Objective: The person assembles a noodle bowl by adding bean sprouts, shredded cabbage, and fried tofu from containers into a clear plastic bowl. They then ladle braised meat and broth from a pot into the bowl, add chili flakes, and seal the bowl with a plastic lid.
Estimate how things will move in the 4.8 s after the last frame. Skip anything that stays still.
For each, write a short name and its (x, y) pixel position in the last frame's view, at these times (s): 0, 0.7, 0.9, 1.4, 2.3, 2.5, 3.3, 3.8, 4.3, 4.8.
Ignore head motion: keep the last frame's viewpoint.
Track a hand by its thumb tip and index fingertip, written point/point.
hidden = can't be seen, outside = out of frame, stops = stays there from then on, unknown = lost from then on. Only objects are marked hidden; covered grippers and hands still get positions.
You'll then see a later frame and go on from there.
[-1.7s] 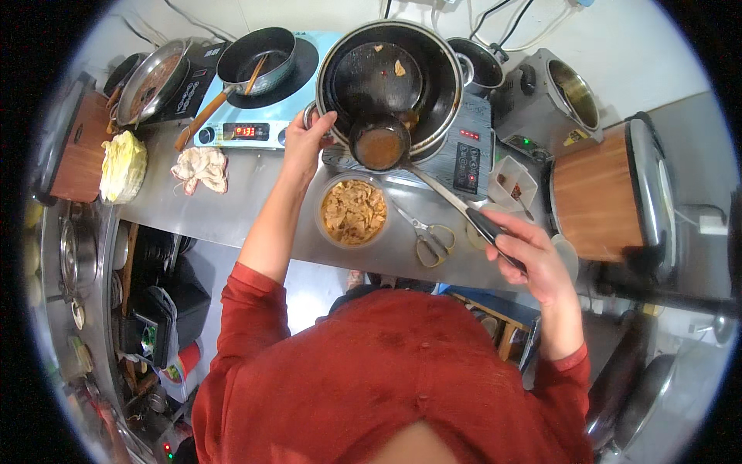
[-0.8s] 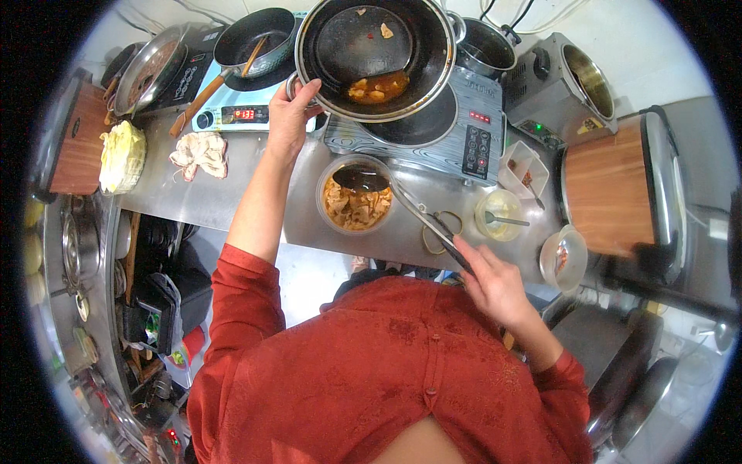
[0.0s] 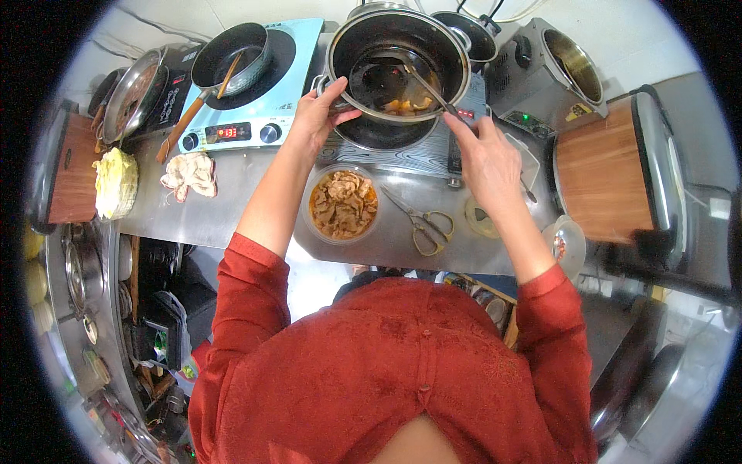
black-handled ladle: (427, 88) (440, 99) stops
clear plastic bowl of braised meat: (343, 204) (342, 206) (344, 203) (365, 215) (424, 219) (426, 217) (408, 213) (433, 217) (435, 213) (448, 206)
left hand: (345, 78)/(345, 82) (300, 197)/(316, 202) (301, 196)/(315, 201) (301, 202)/(325, 201) (363, 197)/(385, 199) (367, 195)/(388, 196) (341, 194)/(367, 194) (377, 195)/(395, 195) (367, 189)/(389, 190) unknown
right hand: (464, 145)/(453, 116) (525, 218)/(523, 222) (517, 207)/(515, 210) (506, 210)/(506, 208) (509, 227)/(499, 218) (508, 229)/(502, 220) (508, 223)/(499, 221) (520, 240)/(520, 231) (516, 201)/(528, 184) (532, 179)/(527, 178)

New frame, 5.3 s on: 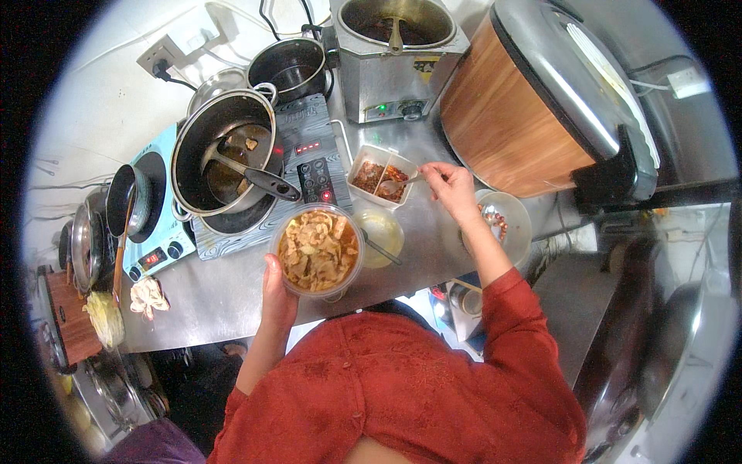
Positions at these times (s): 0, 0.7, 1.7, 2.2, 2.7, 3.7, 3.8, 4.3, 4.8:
small metal spoon: (407, 182) (396, 185) (392, 164) (349, 218) (385, 176) (409, 179) (410, 177) (339, 233) (384, 192)
right hand: (423, 168)/(419, 171) (432, 168)/(421, 171) (399, 151)/(397, 152) (391, 191)/(380, 192) (400, 166)/(397, 160) (423, 168)/(420, 168) (428, 164)/(423, 167) (388, 218)/(378, 212) (385, 203)/(383, 180)

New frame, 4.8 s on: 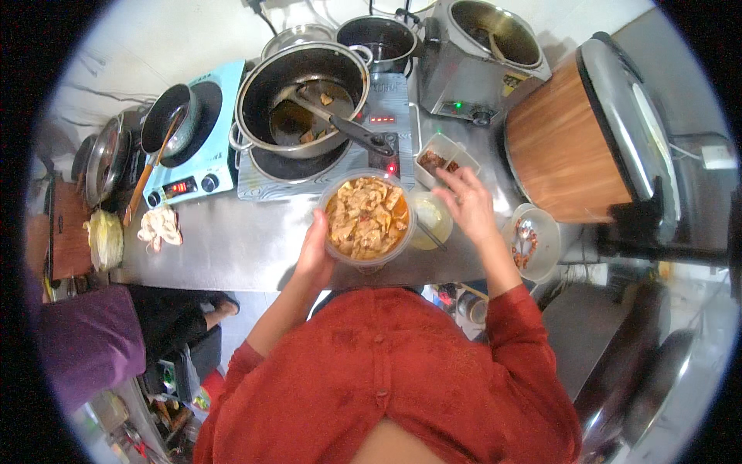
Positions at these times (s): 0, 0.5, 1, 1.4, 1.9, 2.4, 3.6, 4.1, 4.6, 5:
clear plastic bowl of braised meat: (366, 217) (347, 227) (348, 124) (417, 71) (430, 71) (432, 72) (218, 168) (195, 276) (207, 278) (216, 280)
long steel ladle: (495, 48) (495, 48) (524, 50) (563, 28) (563, 58) (565, 58) (502, 49) (512, 60) stops
left hand: (316, 209)/(340, 205) (283, 212)/(325, 202) (271, 116)/(320, 100) (349, 50)/(394, 54) (367, 47)/(406, 52) (367, 48)/(407, 54) (154, 206)/(189, 173) (162, 316)/(179, 277) unknown
right hand: (439, 189)/(442, 168) (495, 71)/(503, 49) (547, 41)/(536, 44) (621, 45)/(604, 43) (641, 83)/(618, 79) (640, 86)/(618, 83) (513, 67)/(511, 56) (490, 119)/(474, 123) (488, 114)/(480, 122) (490, 112)/(487, 122)

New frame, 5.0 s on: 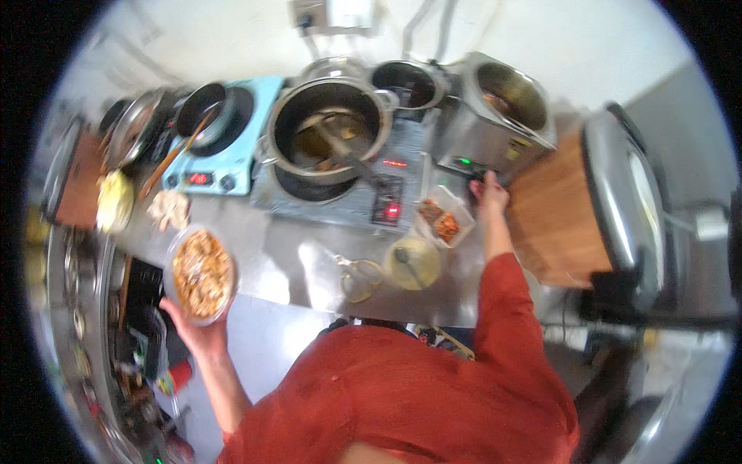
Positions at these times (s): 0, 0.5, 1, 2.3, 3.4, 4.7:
black-handled ladle: (349, 157) (349, 157) (348, 127) (310, 196) (432, 86) hidden
clear plastic bowl of braised meat: (201, 274) (236, 265) (254, 257) (284, 213) (228, 291) (134, 406)
black control knob: (483, 174) hidden hidden (431, 167) hidden hidden
left hand: (160, 300)/(185, 270) (186, 289)/(217, 261) (206, 272)/(236, 249) (230, 219)/(265, 202) (198, 323)/(215, 291) (141, 430)/(138, 415)
right hand: (488, 170)/(484, 179) (395, 164)/(397, 148) (378, 152)/(374, 133) (410, 262)/(377, 219) (461, 107)/(446, 82) (58, 298)/(59, 298)

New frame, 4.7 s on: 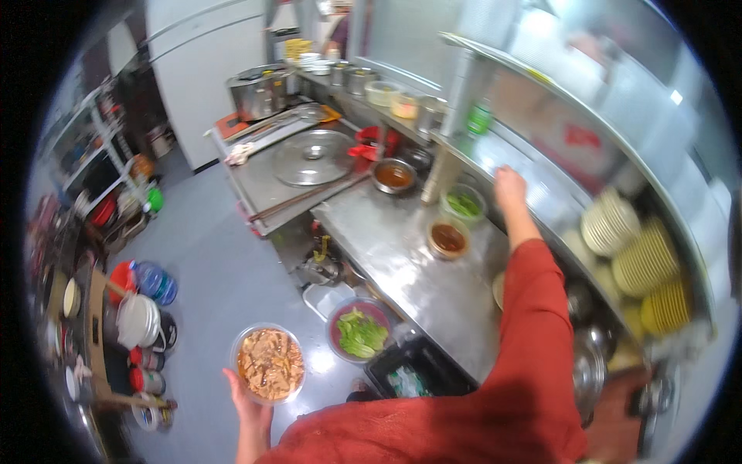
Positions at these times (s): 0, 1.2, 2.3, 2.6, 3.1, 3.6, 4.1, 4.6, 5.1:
clear plastic bowl of braised meat: (269, 363) (213, 332) (124, 311) (108, 293) (96, 285) (86, 287) (80, 285) (78, 295) (69, 315)
clear plastic lid: hidden hidden (128, 310) (107, 293) (95, 284) (86, 287) (80, 285) (77, 295) (68, 315)
left hand: (222, 370)/(252, 350) (177, 350)/(198, 330) (109, 320)/(122, 312) (99, 302)/(106, 300) (88, 290)/(93, 289) (79, 292)/(86, 291) (74, 292)/(81, 293) (69, 310)/(77, 304) (63, 319)/(66, 323)
right hand: (501, 182)/(499, 183) (453, 143)/(451, 138) (122, 293)/(125, 293) (104, 278)/(107, 280) (93, 269)/(95, 273) (83, 268)/(87, 271) (76, 267)/(78, 272) (74, 281)/(75, 287) (66, 301)/(68, 306)

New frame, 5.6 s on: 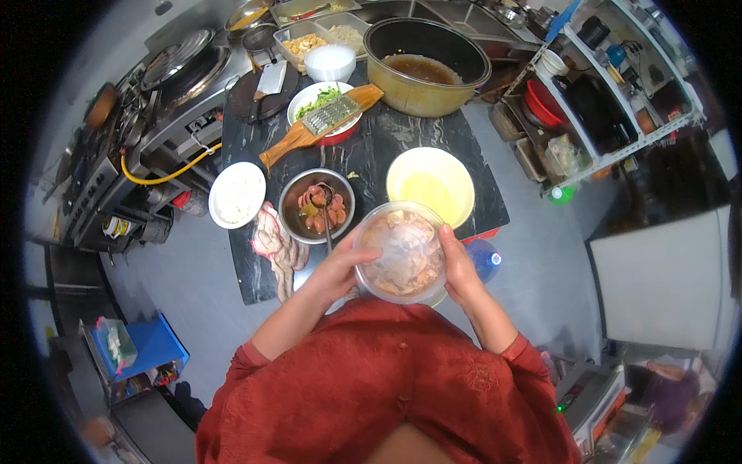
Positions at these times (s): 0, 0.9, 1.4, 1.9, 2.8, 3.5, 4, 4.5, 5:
clear plastic bowl of braised meat: (401, 253) (418, 295) (421, 330) (345, 339) (151, 403) outside outside outside outside
clear plastic lid: (401, 251) (419, 293) (422, 330) (345, 339) (151, 403) outside outside outside outside
left hand: (381, 249)/(385, 218) (392, 287)/(407, 279) (402, 335)/(410, 317) (307, 330)/(333, 317) (151, 432)/(151, 406) outside outside outside outside
right hand: (446, 224)/(421, 228) (463, 269)/(440, 262) (461, 288)/(430, 290) (361, 305)/(351, 295) (127, 396)/(145, 397) outside outside outside outside

